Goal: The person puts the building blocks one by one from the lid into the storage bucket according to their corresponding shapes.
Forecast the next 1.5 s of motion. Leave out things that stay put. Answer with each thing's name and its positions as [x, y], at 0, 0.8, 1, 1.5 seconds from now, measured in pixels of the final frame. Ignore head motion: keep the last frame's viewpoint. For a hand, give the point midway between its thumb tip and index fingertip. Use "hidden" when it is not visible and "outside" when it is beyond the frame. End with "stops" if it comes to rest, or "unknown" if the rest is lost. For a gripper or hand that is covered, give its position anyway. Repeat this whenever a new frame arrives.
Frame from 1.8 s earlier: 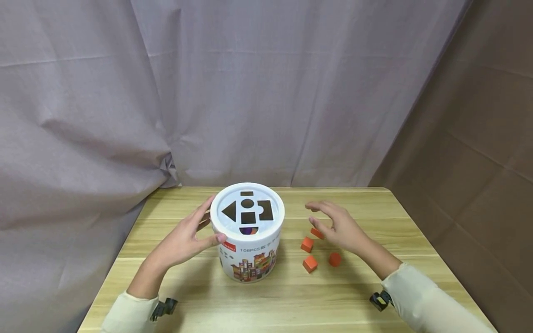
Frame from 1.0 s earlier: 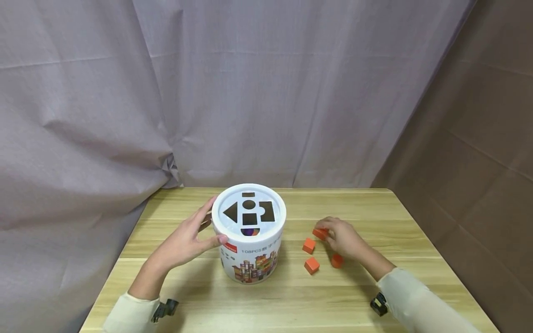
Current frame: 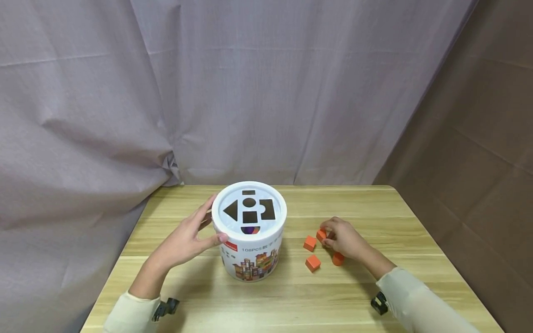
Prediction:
orange triangular block: [322, 236] [321, 225] [319, 222] [307, 212]
right hand: [329, 234] [329, 224] [327, 221] [319, 211]

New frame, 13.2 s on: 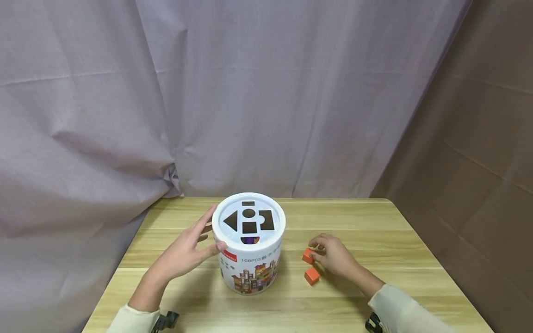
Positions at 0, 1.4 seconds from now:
orange cube block: [309, 256] [312, 219]
right hand: [318, 249] [322, 216]

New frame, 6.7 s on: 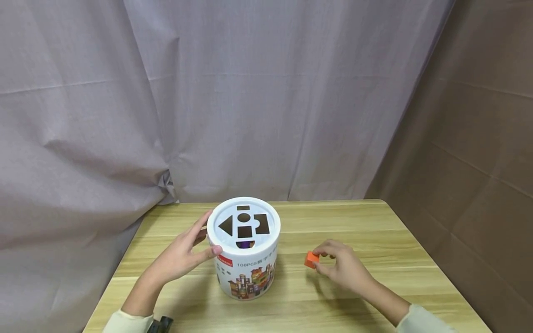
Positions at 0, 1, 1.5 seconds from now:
orange cube block: [312, 260] [297, 223] [282, 218]
right hand: [321, 260] [311, 220] [296, 216]

